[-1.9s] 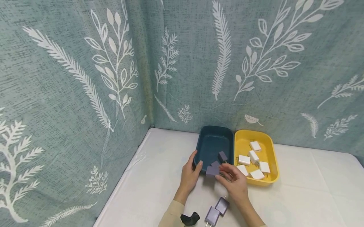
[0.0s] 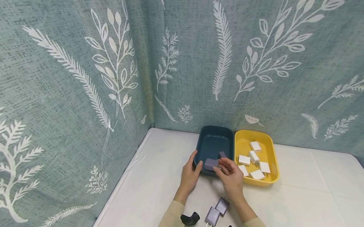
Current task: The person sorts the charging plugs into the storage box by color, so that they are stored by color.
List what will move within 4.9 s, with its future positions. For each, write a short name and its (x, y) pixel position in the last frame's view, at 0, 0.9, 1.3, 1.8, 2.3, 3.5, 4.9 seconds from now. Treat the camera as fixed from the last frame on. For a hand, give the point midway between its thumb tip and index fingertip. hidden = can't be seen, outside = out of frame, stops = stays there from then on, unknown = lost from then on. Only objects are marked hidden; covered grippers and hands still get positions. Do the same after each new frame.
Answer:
purple charging plug: (212, 163) (210, 161) (209, 160) (208, 159) (207, 157) (207, 156) (205, 163)
right hand: (209, 162) (208, 159) (207, 157) (206, 156) (205, 155) (205, 153) (205, 158)

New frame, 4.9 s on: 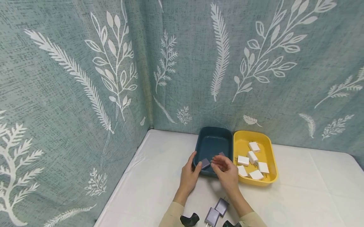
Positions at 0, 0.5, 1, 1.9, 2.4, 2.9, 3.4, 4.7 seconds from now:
right hand: (205, 159) (207, 160) (208, 164) (212, 168) (212, 170) (213, 172) (212, 176) (206, 184)

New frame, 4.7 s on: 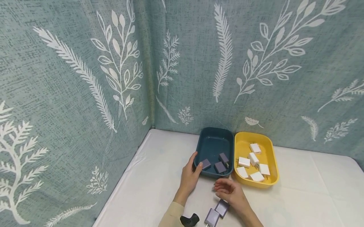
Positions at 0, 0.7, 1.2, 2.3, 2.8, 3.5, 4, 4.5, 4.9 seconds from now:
purple charging plug: (222, 207) (222, 207) (222, 207) (222, 207) (219, 202) (219, 200) (220, 198) stops
right hand: (207, 185) (206, 191) (206, 194) (213, 201) (211, 195) (212, 193) (213, 191) stops

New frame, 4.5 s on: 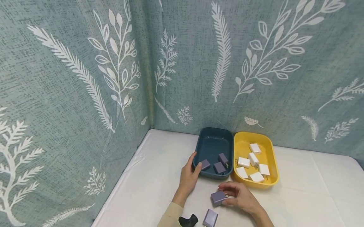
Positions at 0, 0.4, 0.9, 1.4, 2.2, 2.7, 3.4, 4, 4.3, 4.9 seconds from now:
purple charging plug: (218, 197) (219, 197) (219, 195) (219, 194) (221, 190) (221, 189) (219, 187) (216, 185) (216, 184) (219, 177)
right hand: (212, 191) (213, 190) (213, 189) (214, 188) (215, 185) (216, 184) (214, 182) (210, 180) (211, 179) (214, 174)

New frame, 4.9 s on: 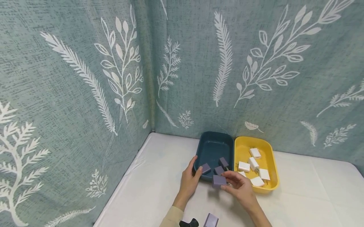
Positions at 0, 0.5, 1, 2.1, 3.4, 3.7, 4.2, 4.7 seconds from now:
purple charging plug: (220, 181) (220, 176) (219, 173) (216, 165) (215, 155) (216, 152) (215, 147) (215, 146)
right hand: (214, 177) (215, 174) (213, 171) (210, 163) (210, 154) (210, 150) (210, 146) (209, 145)

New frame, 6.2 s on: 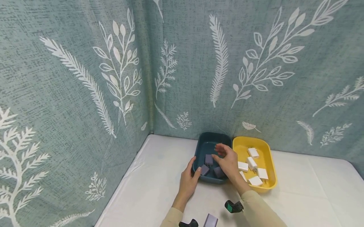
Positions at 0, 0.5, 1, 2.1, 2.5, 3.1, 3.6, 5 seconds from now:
right hand: (206, 149) (206, 151) (206, 155) (207, 166) (206, 172) (207, 180) (207, 185) (203, 208)

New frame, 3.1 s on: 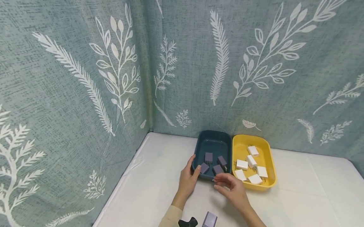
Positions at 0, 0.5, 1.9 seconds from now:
right hand: (207, 178) (206, 183) (203, 206)

